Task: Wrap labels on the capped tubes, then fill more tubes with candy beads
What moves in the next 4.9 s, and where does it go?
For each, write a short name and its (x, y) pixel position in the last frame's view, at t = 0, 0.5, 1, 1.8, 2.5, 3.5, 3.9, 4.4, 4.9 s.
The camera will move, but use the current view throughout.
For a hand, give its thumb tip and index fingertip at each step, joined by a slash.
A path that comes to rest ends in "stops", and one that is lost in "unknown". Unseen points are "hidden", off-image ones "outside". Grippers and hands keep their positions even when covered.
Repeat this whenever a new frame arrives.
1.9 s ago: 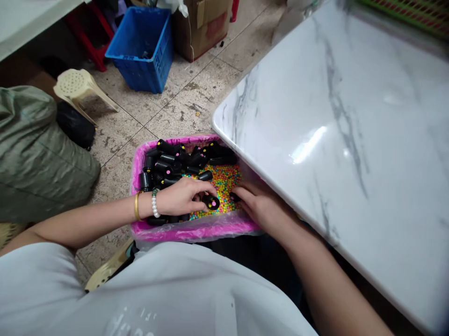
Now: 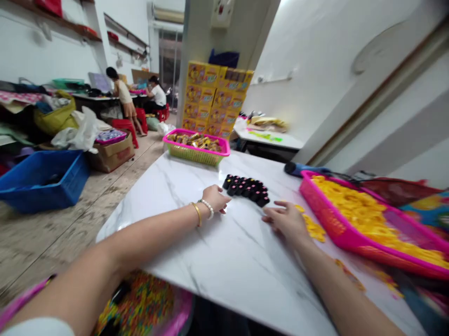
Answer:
black tube with yellow tip: hidden hidden (100, 334) (125, 310) (101, 328) (118, 313) (124, 307) (116, 306) (120, 307)
black tube with pink tip: hidden hidden (139, 294) (130, 295) (123, 295) (124, 314) (150, 294) (135, 299) (143, 294)
left hand: (232, 198)/(226, 192) outside outside/(109, 308) (117, 318)/(122, 306) (99, 324)/(98, 327) (107, 318)/(106, 322) (120, 317)/(132, 295) (113, 315)/(117, 304) (115, 319)/(125, 302)

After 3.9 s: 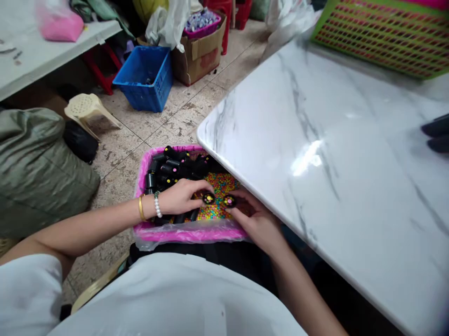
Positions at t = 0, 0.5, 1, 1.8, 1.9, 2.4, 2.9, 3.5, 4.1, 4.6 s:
black tube with yellow tip: (207, 197) (199, 193) (202, 195) (189, 188) (189, 188) (195, 197) (194, 202) (200, 207) (201, 203) (280, 158)
black tube with pink tip: (229, 201) (215, 197) (221, 197) (209, 201) (214, 203) (217, 212) (226, 210) (223, 212) (219, 212) (406, 225)
left hand: (203, 201)/(213, 193) (196, 197)/(199, 192) (198, 200)/(205, 194) (190, 196)/(191, 185) (188, 197)/(192, 185) (194, 209)/(202, 193) (195, 206)/(202, 198) (198, 214)/(209, 204) (199, 212)/(206, 200) (277, 169)/(284, 158)
right hand: (229, 207)/(228, 194) (220, 201)/(211, 193) (222, 202)/(216, 193) (213, 206)/(206, 199) (211, 208)/(210, 198) (217, 217)/(212, 203) (229, 214)/(219, 200) (225, 218)/(219, 203) (221, 217)/(216, 203) (402, 237)/(407, 222)

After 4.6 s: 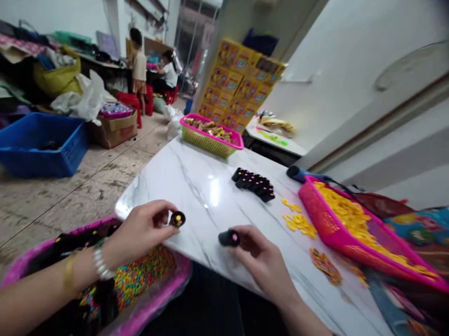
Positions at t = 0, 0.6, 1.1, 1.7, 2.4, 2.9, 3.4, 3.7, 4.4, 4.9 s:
black tube with yellow tip: (177, 219) (232, 178) hidden hidden hidden hidden hidden hidden hidden hidden
black tube with pink tip: (229, 239) (256, 190) hidden hidden hidden hidden hidden hidden hidden hidden
black tube with pink tip: hidden hidden hidden (104, 277) (112, 282) (131, 276) (129, 277) (130, 272) (131, 261) (125, 261)
black tube with pink tip: hidden hidden hidden hidden (144, 254) (147, 262) (143, 263) (145, 258) (143, 273) (136, 277)
left hand: (176, 228)/(179, 219) (239, 183)/(236, 177) (137, 279)/(138, 280) (97, 288)/(107, 271) (111, 289)/(120, 274) (132, 285)/(125, 275) (129, 283)/(123, 276) (136, 279)/(133, 277) (129, 271)/(136, 253) (125, 274)/(129, 254)
right hand: (230, 246)/(230, 237) (257, 197)/(258, 194) (182, 297)/(173, 296) (125, 255)/(121, 260) (144, 254)/(130, 253) (152, 259)/(139, 257) (150, 255)/(131, 261) (148, 258)/(138, 263) (145, 278)/(136, 275) (139, 280)/(135, 273)

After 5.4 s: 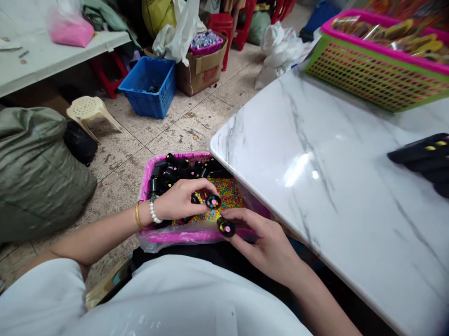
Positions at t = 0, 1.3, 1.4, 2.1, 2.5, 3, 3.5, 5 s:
black tube with pink tip: (213, 202) (215, 211) (215, 210) (257, 210) (345, 144) outside hidden hidden
black tube with pink tip: (226, 227) (226, 222) (227, 223) (333, 260) outside outside hidden hidden
left hand: (209, 206)/(217, 197) (213, 219)/(224, 208) (216, 220)/(226, 208) (255, 220)/(267, 210) (356, 159)/(350, 149) outside/(448, 174) (220, 218)/(219, 219) (210, 213)/(204, 215)
right hand: (229, 231)/(224, 220) (227, 227)/(223, 215) (227, 227)/(224, 214) (322, 261)/(325, 242) outside outside (295, 255)/(285, 238) (226, 214)/(225, 203)

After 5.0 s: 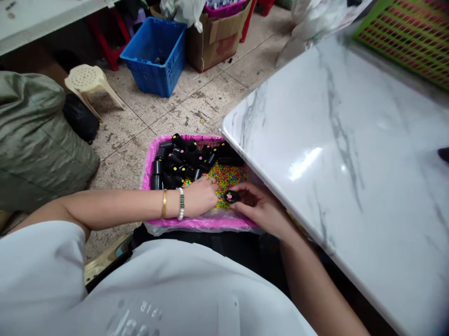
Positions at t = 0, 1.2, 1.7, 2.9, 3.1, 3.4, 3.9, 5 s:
black tube with pink tip: hidden (214, 200) (213, 200) (394, 137) outside outside hidden hidden
black tube with pink tip: (233, 197) (243, 201) (246, 201) outside outside outside hidden hidden
left hand: (214, 200)/(207, 202) (215, 215)/(225, 200) (216, 215)/(223, 199) (392, 159)/(385, 147) outside outside (269, 206)/(260, 206) (183, 201)/(181, 196)
right hand: (231, 204)/(231, 192) (244, 206)/(240, 196) (244, 206)/(242, 196) outside outside outside (300, 263)/(297, 242) (233, 190)/(224, 190)

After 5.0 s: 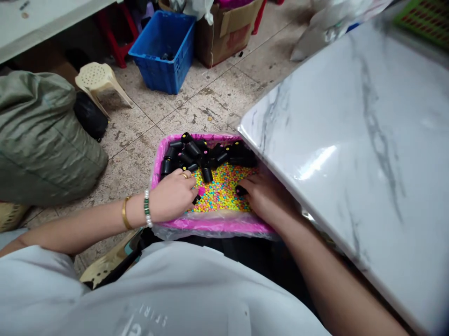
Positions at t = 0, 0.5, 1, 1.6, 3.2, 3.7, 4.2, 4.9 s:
black tube with yellow tip: (196, 199) (212, 200) (235, 202) (287, 222) (255, 199) (308, 209) outside hidden
black tube with pink tip: (241, 190) (247, 195) (257, 206) (312, 227) (293, 225) (347, 243) outside hidden
left hand: (195, 202)/(193, 197) (227, 198)/(222, 198) (236, 216)/(240, 199) (288, 232)/(296, 213) (256, 218)/(258, 198) (314, 230)/(315, 205) outside (384, 195)/(371, 200)
right hand: (247, 192)/(237, 191) (249, 202)/(241, 190) (252, 216)/(253, 201) (303, 231)/(310, 211) (288, 231)/(291, 212) (338, 260)/(333, 231) outside unknown

